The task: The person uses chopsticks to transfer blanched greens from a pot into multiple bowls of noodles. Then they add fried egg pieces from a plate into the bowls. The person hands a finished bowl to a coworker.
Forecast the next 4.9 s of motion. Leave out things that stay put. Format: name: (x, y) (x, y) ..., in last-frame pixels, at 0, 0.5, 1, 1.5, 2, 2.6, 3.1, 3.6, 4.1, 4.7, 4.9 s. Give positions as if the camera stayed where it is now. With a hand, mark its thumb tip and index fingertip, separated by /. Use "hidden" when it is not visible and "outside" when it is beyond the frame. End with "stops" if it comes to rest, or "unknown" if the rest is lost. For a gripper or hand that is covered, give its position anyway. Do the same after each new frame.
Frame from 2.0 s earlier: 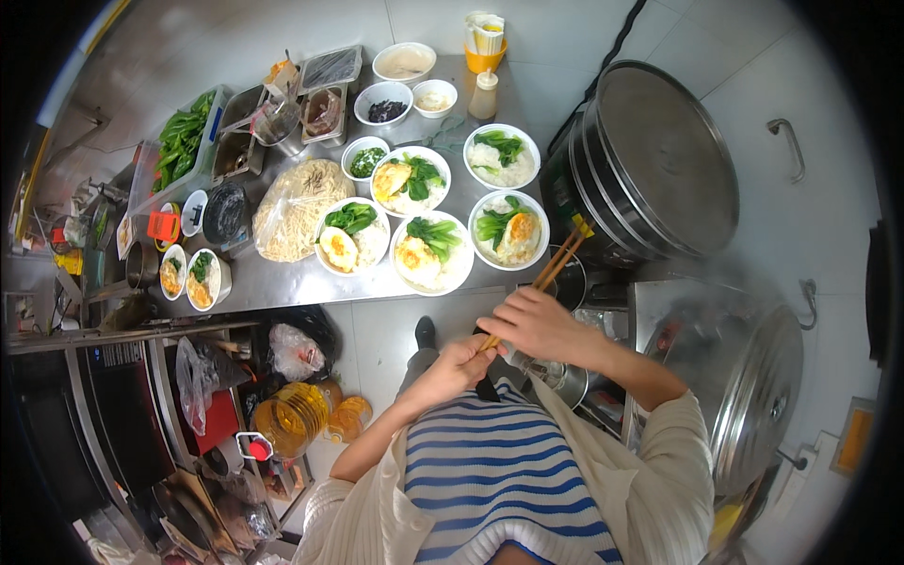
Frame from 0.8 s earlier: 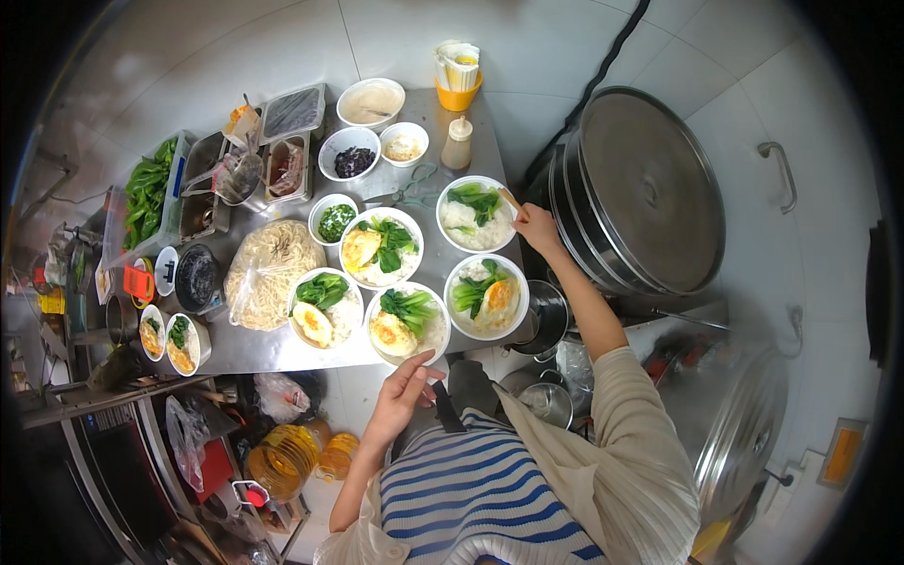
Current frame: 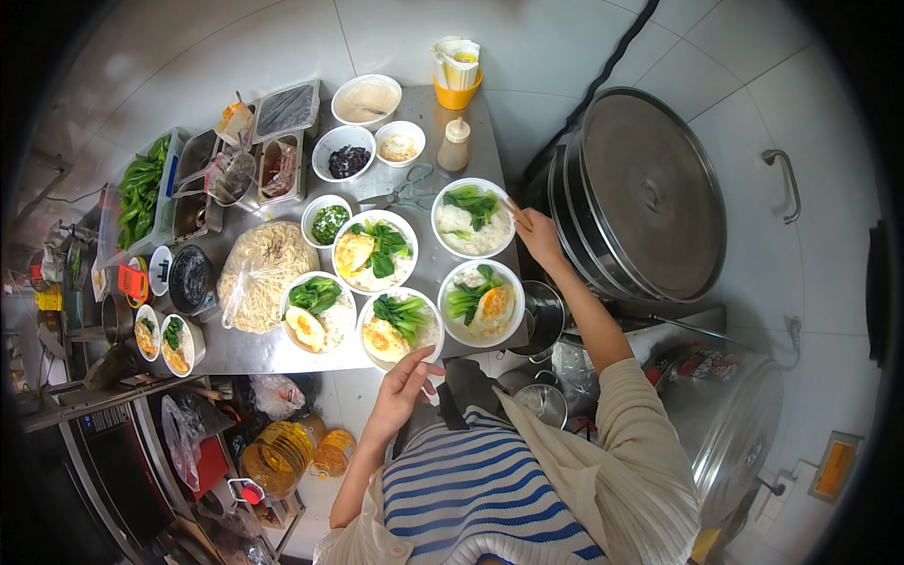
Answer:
pair of wooden chopsticks: (524, 220) (536, 231) (564, 224) (350, 456) outside outside outside outside outside outside outside
white bowl of noodles and greens: (473, 218) (473, 218) (488, 208) (303, 505) outside outside outside outside outside outside outside
left hand: (423, 365)/(432, 350) (425, 363)/(431, 348) (422, 347)/(430, 342) (326, 522)/(329, 520) outside outside outside outside outside outside outside
right hand: (516, 220)/(521, 222) (510, 219)/(510, 219) (537, 217)/(534, 214) (341, 468)/(338, 462) outside outside outside outside outside outside outside

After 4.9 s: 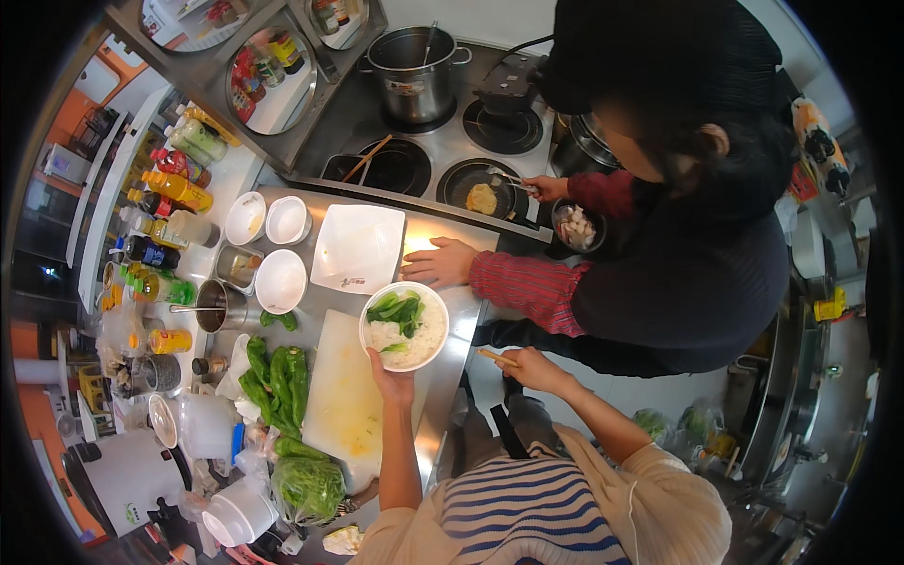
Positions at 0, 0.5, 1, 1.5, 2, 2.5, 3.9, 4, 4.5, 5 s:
pair of wooden chopsticks: (513, 363) (534, 372) (532, 375) (529, 377) (530, 378) stops
right hand: (499, 365)/(503, 368) (500, 370)/(500, 367) (497, 372)/(496, 369) (493, 376)/(493, 373) (494, 376)/(492, 372) (492, 378)/(492, 376) (498, 382)/(497, 378) stops

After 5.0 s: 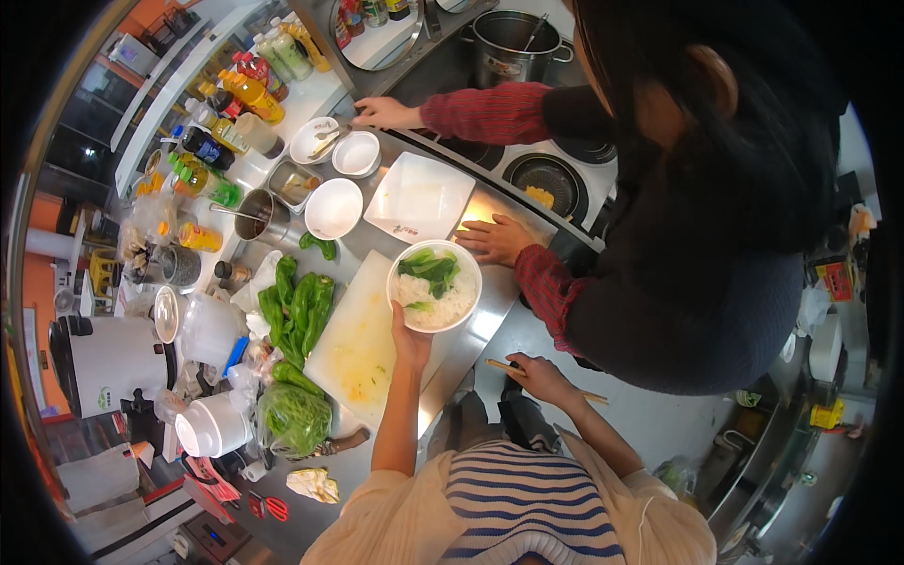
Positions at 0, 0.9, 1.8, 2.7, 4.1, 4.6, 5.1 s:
pair of wooden chopsticks: (545, 381) (548, 382) (550, 384) (550, 386) (532, 376) (485, 248) (507, 296)
white bowl of noodles and greens: (434, 285) (457, 305) (473, 296) (478, 283) (474, 284) stops
left hand: (393, 303)/(412, 286) (416, 316)/(436, 301) (435, 306)/(452, 293) (435, 288)/(457, 279) stops
right hand: (510, 373)/(510, 359) (515, 376)/(513, 365) (515, 377)/(515, 366) (516, 379)/(515, 367) (516, 376)/(511, 364) (444, 208)/(437, 232) (471, 278)/(447, 254)

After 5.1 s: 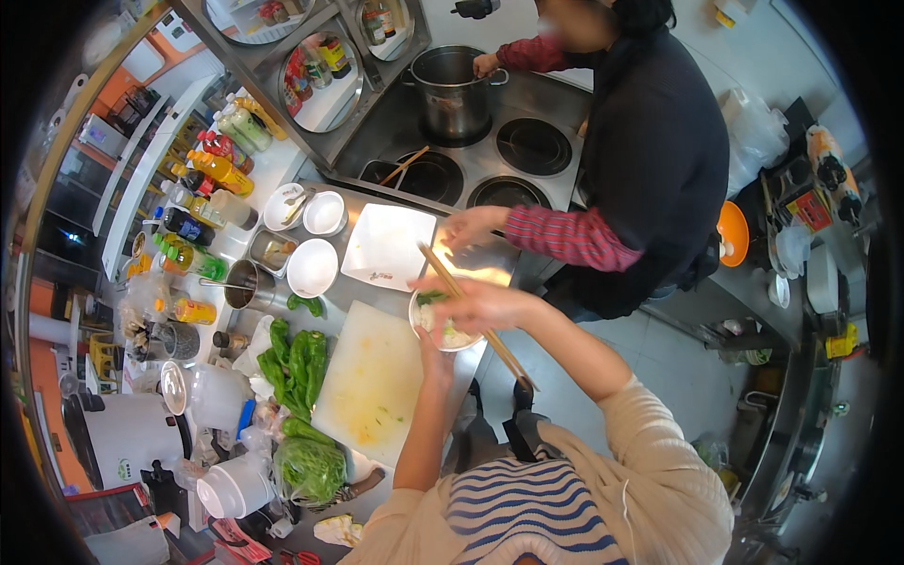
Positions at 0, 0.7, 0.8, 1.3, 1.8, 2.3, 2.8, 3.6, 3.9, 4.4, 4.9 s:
pair of wooden chopsticks: (477, 316) (580, 365) (583, 356) (616, 324) (563, 269) (504, 203) (498, 197) (532, 202) (541, 208) (534, 206) (520, 210)
white bowl of noodles and greens: (448, 315) (448, 312) (448, 313) (435, 296) (426, 296) (438, 306) (444, 312) (441, 313) (440, 313) hidden hidden
left hand: (412, 327)/(433, 313) (411, 327)/(427, 317) (410, 327)/(426, 316) (401, 314)/(415, 304) (398, 318)/(409, 305) (407, 329)/(417, 321) (411, 335)/(423, 328) unknown
right hand: (440, 306)/(416, 289) (559, 346)/(554, 354) (567, 342)/(566, 352) (610, 318)/(613, 321) (554, 267)/(559, 261) (488, 172)/(473, 170) (486, 173)/(480, 173) (527, 195)/(533, 203) (538, 196)/(543, 207) (532, 196)/(536, 207) (520, 202)/(525, 213)

